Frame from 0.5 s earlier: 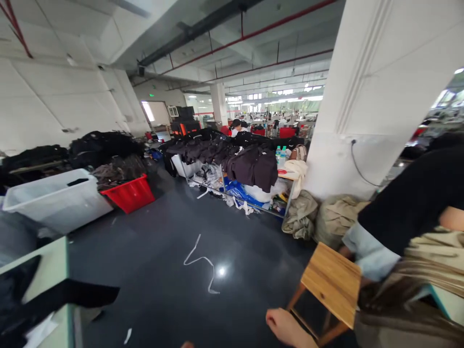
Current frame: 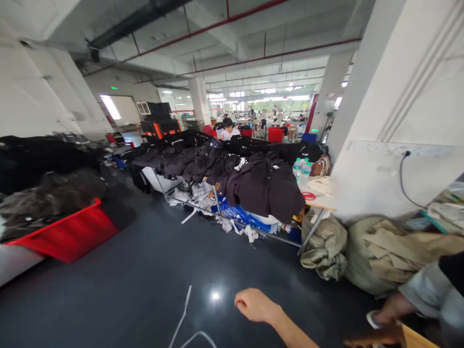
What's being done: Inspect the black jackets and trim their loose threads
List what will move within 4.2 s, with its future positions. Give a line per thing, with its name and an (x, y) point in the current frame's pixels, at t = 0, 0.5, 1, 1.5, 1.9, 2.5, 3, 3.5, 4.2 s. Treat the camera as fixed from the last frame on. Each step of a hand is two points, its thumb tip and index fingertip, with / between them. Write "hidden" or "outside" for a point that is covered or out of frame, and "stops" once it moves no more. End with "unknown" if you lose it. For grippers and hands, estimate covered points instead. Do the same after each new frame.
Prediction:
right hand: (243, 301)/(237, 308) (243, 196)/(240, 199) (230, 159)/(230, 161) (237, 161)/(242, 160) (235, 152)/(237, 154) (216, 146)/(215, 148) (214, 141)/(214, 143) (207, 142)/(208, 146) (201, 138)/(199, 143)

